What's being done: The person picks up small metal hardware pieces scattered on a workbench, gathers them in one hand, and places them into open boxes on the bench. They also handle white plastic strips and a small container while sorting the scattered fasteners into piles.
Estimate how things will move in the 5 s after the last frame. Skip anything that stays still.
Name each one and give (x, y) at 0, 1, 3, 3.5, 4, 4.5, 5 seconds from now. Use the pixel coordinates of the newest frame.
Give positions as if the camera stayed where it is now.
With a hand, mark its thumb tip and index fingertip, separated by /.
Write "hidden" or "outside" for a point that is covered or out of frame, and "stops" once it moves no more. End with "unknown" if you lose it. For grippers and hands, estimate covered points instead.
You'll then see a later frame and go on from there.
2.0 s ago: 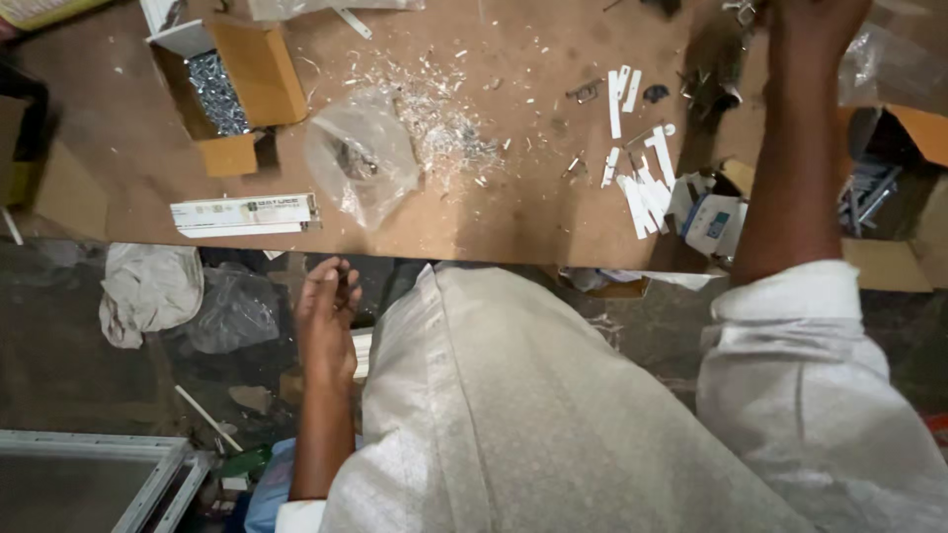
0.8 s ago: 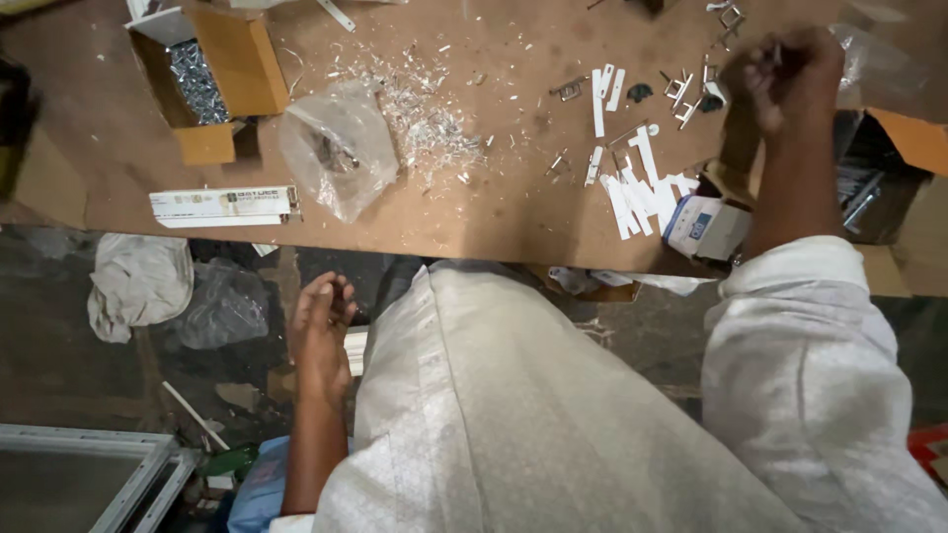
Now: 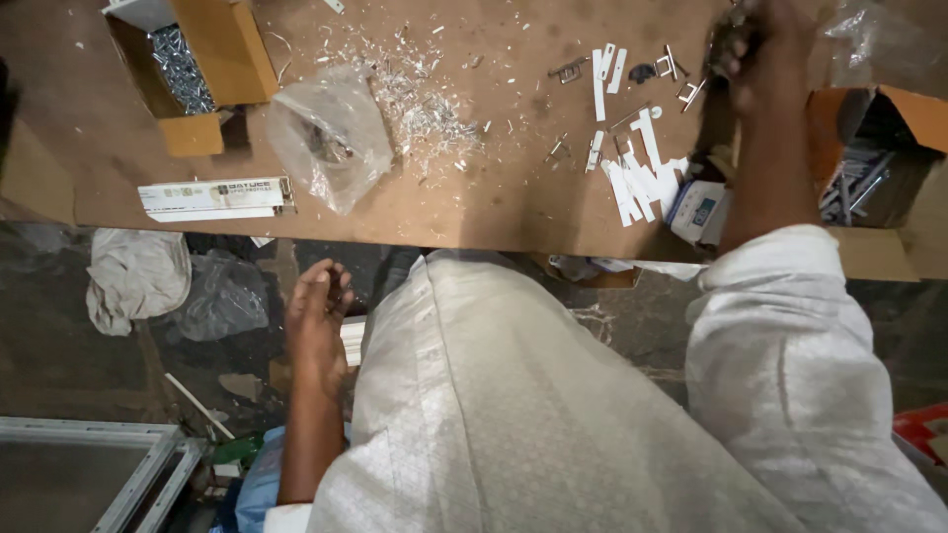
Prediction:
left hand: (323, 276)/(326, 266) (337, 281)/(341, 270) (325, 275)/(330, 266) (332, 264)/(336, 257) stops
right hand: outside/(748, 15) (615, 60)/(608, 48) outside (704, 52)/(719, 45) (725, 74)/(728, 45) (688, 100)/(694, 85) (652, 81)/(668, 62)

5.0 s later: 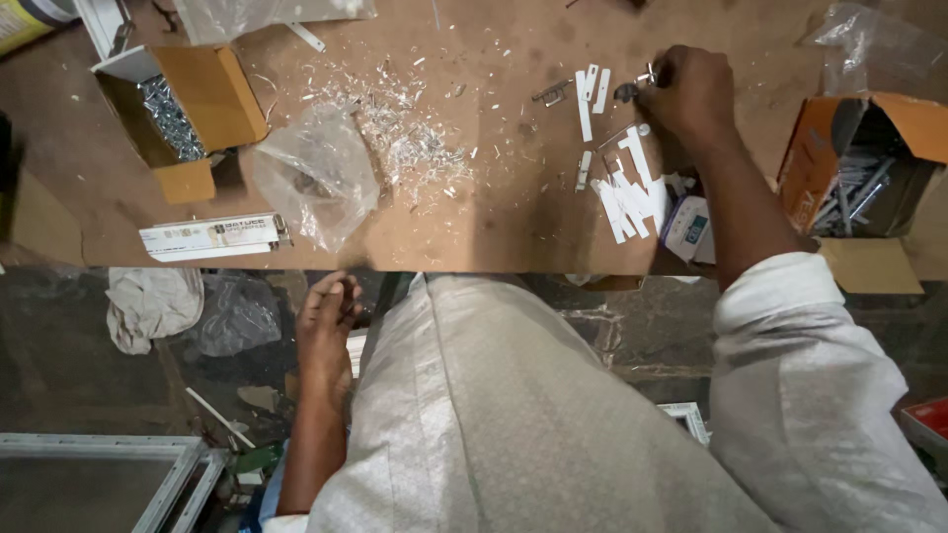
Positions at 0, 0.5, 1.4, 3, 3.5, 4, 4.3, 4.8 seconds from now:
left hand: (336, 288)/(341, 278) (333, 292)/(337, 281) (333, 287)/(339, 276) (328, 303)/(328, 293) (316, 340)/(314, 336) (327, 321)/(327, 318) (333, 339)/(332, 334) (332, 331)/(332, 327)
right hand: (644, 89)/(660, 69) (672, 28)/(682, 11) (564, 86)/(568, 81) unknown

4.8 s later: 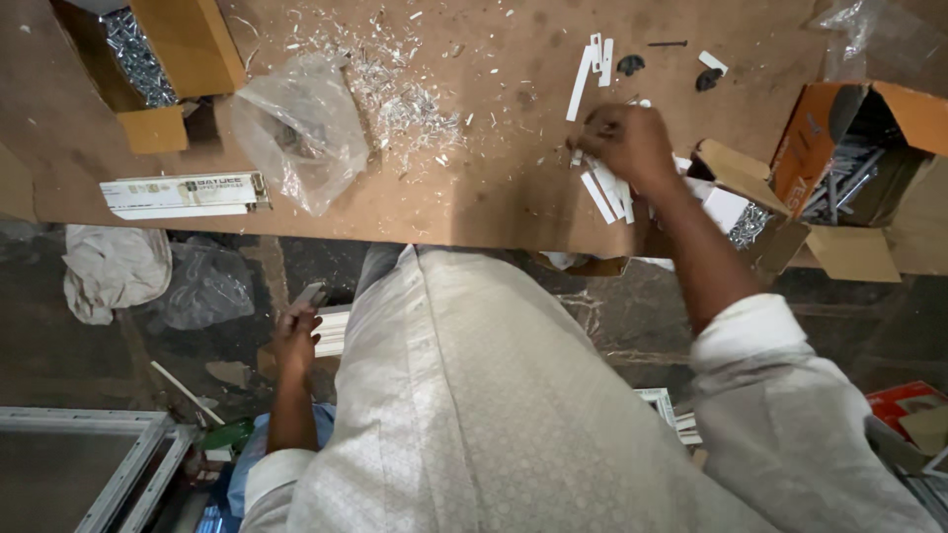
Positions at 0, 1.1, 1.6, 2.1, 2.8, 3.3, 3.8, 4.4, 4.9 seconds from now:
small blue-and-white box of screws: (736, 215) (736, 215) (736, 215) (736, 215) (736, 215) (729, 219) (724, 217) (678, 177) (556, 94)
long thin screw: (613, 113) (613, 113) (608, 115) (656, 80) hidden hidden hidden hidden hidden
left hand: (310, 305)/(310, 302) (311, 312)/(310, 309) (317, 288)/(317, 283) (311, 312)/(311, 309) (315, 253)/(316, 248) (311, 257)/(313, 254) (320, 269)/(321, 263) (323, 268)/(322, 261) (328, 317)/(327, 311)
right hand: (583, 135)/(590, 137) (769, 11)/(775, 3) (619, 132)/(617, 115) (665, 75)/(687, 40) (873, 190)/(872, 198) (708, 246)/(682, 237) (683, 248)/(718, 228) (639, 223)/(680, 203) (552, 140)/(589, 106)

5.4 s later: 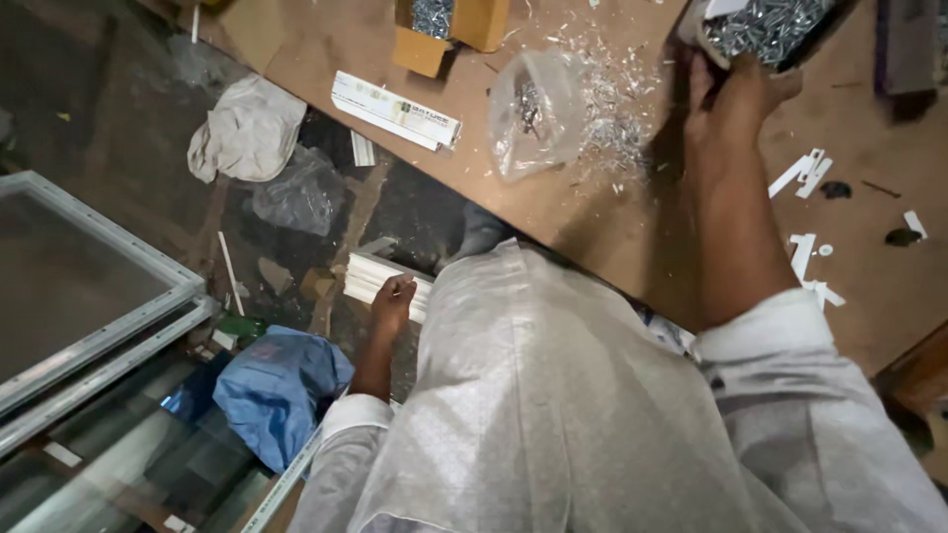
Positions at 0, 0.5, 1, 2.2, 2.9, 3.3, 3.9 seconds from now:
small blue-and-white box of screws: (763, 25) (744, 7) stops
left hand: (417, 276)/(412, 271) (419, 274)/(417, 266) (503, 171)/(481, 140) (438, 158)/(443, 164) (409, 197)/(412, 197) (408, 196)/(409, 194) (405, 207)/(406, 204)
right hand: (741, 54)/(779, 44) (733, 86)/(746, 89) (543, 206)/(546, 201) (772, 53)/(801, 29) (767, 54)/(783, 41) (849, 25)/(853, 33) (765, 47)/(776, 38)

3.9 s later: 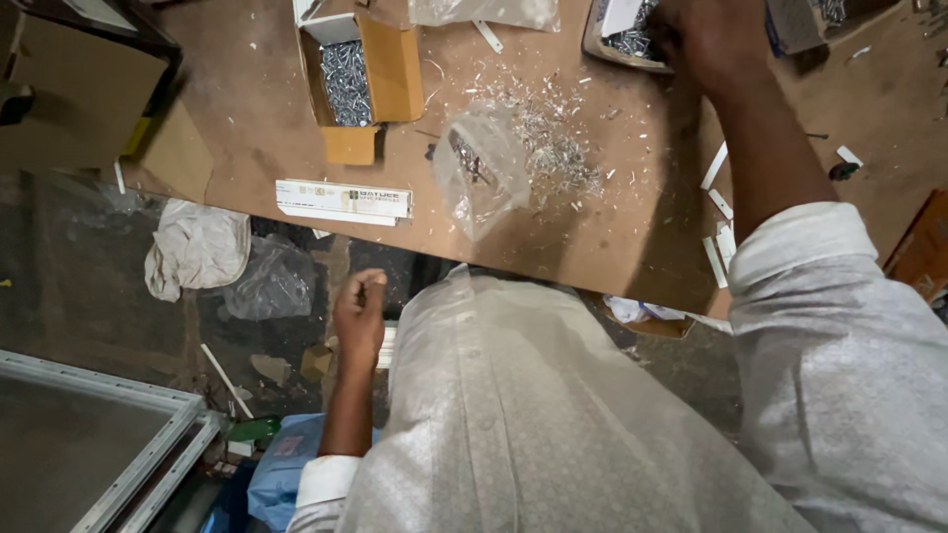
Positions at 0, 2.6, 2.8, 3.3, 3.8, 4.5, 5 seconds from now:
left hand: (382, 278)/(381, 274) (387, 307)/(384, 301) (383, 302)/(380, 295) (384, 307)/(382, 300) (388, 307)/(385, 301) (389, 314)/(386, 308) (394, 315)/(391, 309)
right hand: (663, 32)/(671, 23) (705, 13)/outside (673, 25)/outside (658, 7)/outside (660, 36)/outside (656, 38)/outside (665, 37)/(670, 20)

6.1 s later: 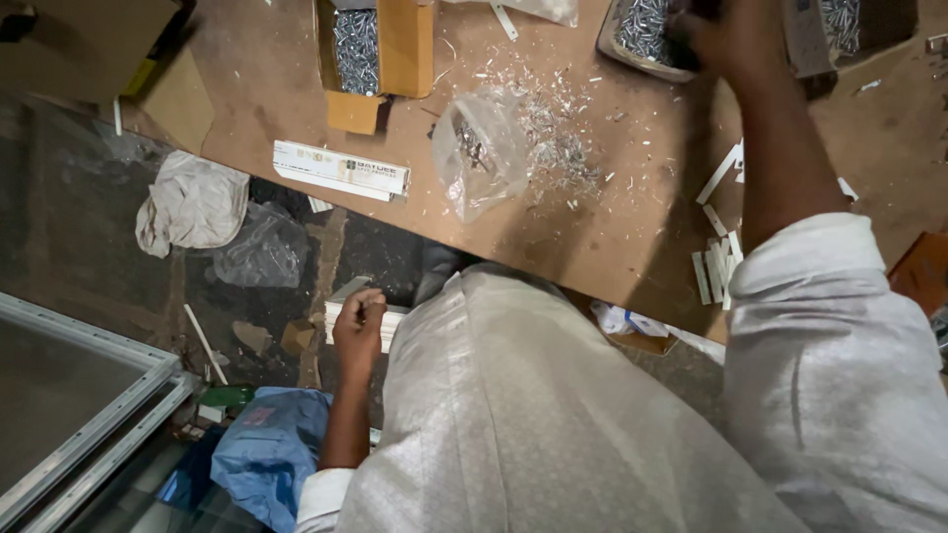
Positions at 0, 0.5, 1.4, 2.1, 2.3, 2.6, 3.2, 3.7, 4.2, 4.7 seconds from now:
clear plastic bag with fasteners: (480, 150) (480, 150) (480, 150) (480, 150) (480, 150) (480, 150) (480, 150) (479, 149) (451, 162) (448, 183)
left hand: (380, 299)/(378, 293) (379, 294)/(377, 287) (387, 291)/(386, 286) (397, 294)/(396, 288) (398, 298)/(396, 292) (399, 301)/(396, 295) (444, 261)/(440, 250) (463, 199)/(448, 159) (416, 198)/(417, 174) (465, 162)/(471, 149)
right hand: (677, 27)/outside outside unknown

